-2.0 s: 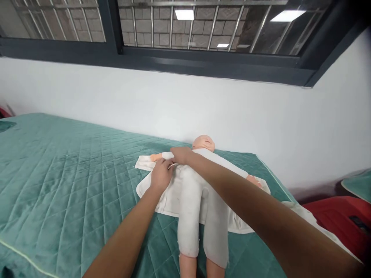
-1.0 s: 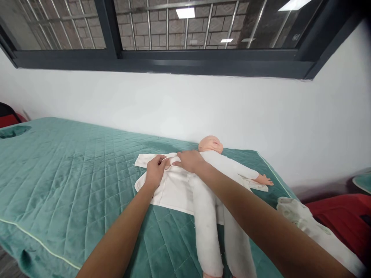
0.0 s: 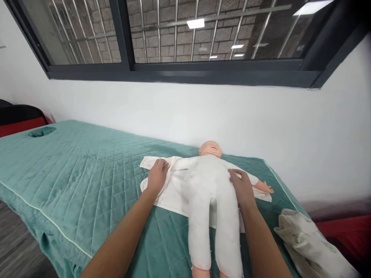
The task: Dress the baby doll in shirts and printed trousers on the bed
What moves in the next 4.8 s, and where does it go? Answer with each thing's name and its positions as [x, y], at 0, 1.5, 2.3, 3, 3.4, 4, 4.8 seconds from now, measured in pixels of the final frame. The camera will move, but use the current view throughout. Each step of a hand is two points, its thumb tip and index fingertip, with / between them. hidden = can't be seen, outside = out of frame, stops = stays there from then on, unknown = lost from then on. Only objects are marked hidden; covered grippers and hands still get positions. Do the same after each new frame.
baby doll with white cloth body: [212, 185] [195, 190] [196, 192] [195, 211] [191, 213] [190, 209] [184, 183]
white printed baby shirt: [179, 188] [182, 180] [186, 182] [194, 167] [224, 208] [214, 202] [222, 198]
left hand: [167, 163]/[167, 165] [165, 206]/[175, 191] [183, 169]/[186, 168] [233, 180]/[236, 178] [232, 177]/[235, 176] [229, 177]/[231, 176] [229, 182]/[226, 181]
right hand: [229, 169]/[232, 170] [207, 174]/[208, 163] [208, 175]/[208, 164] [207, 180]/[202, 168] [212, 184]/[208, 168] [242, 184]/[247, 188] [273, 173]/[280, 181]

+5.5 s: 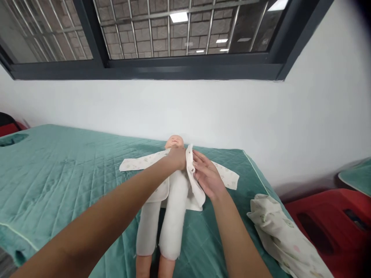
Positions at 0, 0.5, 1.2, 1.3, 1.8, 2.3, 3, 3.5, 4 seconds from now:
white printed baby shirt: [190, 176] [170, 177] [171, 176] [168, 175] [168, 175] [168, 175] [173, 165] [174, 166] [177, 167]
left hand: [189, 164]/[191, 159] [182, 154]/[182, 150] [168, 148]/[172, 146] [160, 157]/[163, 154] [142, 203]/[144, 200] [148, 165]/[155, 165] [147, 149]/[156, 150] [130, 156]/[131, 154] [121, 157]/[117, 157]
right hand: [194, 162]/[194, 151] [184, 169]/[180, 160] [185, 165]/[183, 166] [189, 160]/[188, 160] [191, 192]/[191, 192] [204, 183]/[202, 180] [198, 159]/[192, 159] [200, 161]/[198, 165] [225, 162]/[224, 159]

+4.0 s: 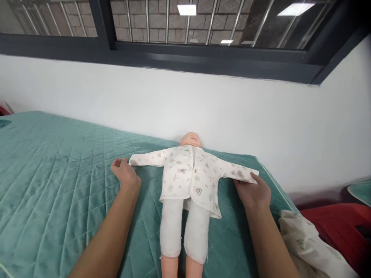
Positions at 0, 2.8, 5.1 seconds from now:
white printed baby shirt: [191, 174] [121, 229] [121, 229]
white printed baby trousers: [310, 247] [310, 247] [275, 241]
left hand: [126, 158]/[121, 157] [148, 222]/[153, 192] [155, 208]/[159, 206]

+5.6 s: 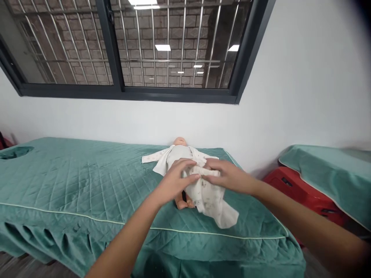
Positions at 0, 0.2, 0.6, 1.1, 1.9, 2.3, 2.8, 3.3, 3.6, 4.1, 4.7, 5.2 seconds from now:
white printed baby trousers: [208, 195] [206, 184] [178, 172] [172, 181] [171, 191] [186, 196] [182, 193] [184, 215] [182, 215] [186, 198] [186, 184] [179, 181]
left hand: [198, 174]/[198, 165] [199, 154]/[189, 151] [175, 113]/[160, 121] [178, 158]/[180, 156] [172, 163]/[174, 159] [184, 183]/[189, 174] [186, 172]/[191, 171] [192, 196]/[191, 193] [192, 196]/[194, 193] [190, 179]/[192, 178] [193, 162]/[190, 164] [177, 167]/[177, 165]
right hand: [205, 175]/[209, 178] [201, 151]/[206, 150] [203, 112]/[203, 126] [182, 132]/[175, 144] [178, 186]/[173, 186] [188, 157]/[178, 161] [191, 169]/[184, 168] [192, 200]/[189, 200] [196, 196]/[191, 195] [201, 184]/[201, 184] [200, 168]/[198, 168] [181, 165]/[180, 164]

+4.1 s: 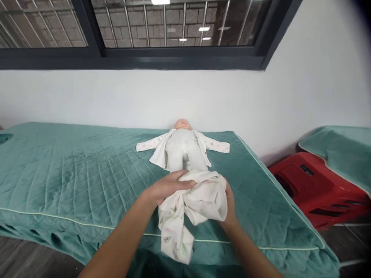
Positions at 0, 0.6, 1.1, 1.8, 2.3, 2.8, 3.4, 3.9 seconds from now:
white printed baby trousers: [190, 205] [189, 184] [181, 184] [181, 184] [182, 182] [183, 179] [184, 180] [186, 180]
left hand: [197, 182]/[199, 177] [201, 153]/[196, 156] [178, 160]/[178, 157] [174, 153]/[173, 155] [181, 163]/[181, 155] [175, 157]/[175, 157] [177, 159]/[178, 155] [178, 158]/[180, 155]
right hand: [211, 184]/[210, 182] [209, 160]/[206, 159] [184, 158]/[183, 156] [180, 165]/[174, 160] [181, 152]/[177, 154] [178, 163]/[173, 160] [178, 159]/[173, 157] [178, 164]/[173, 159]

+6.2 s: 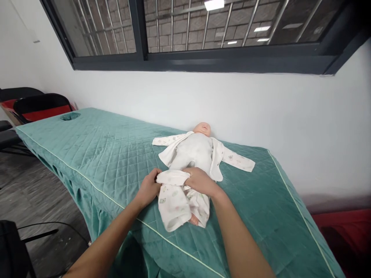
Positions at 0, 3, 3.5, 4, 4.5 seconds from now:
white printed baby trousers: [181, 199] [189, 195] stops
left hand: [163, 182]/[164, 178] [163, 155]/[166, 152] [178, 143]/[176, 146] [170, 139]/[169, 140] [160, 144]/[159, 144]

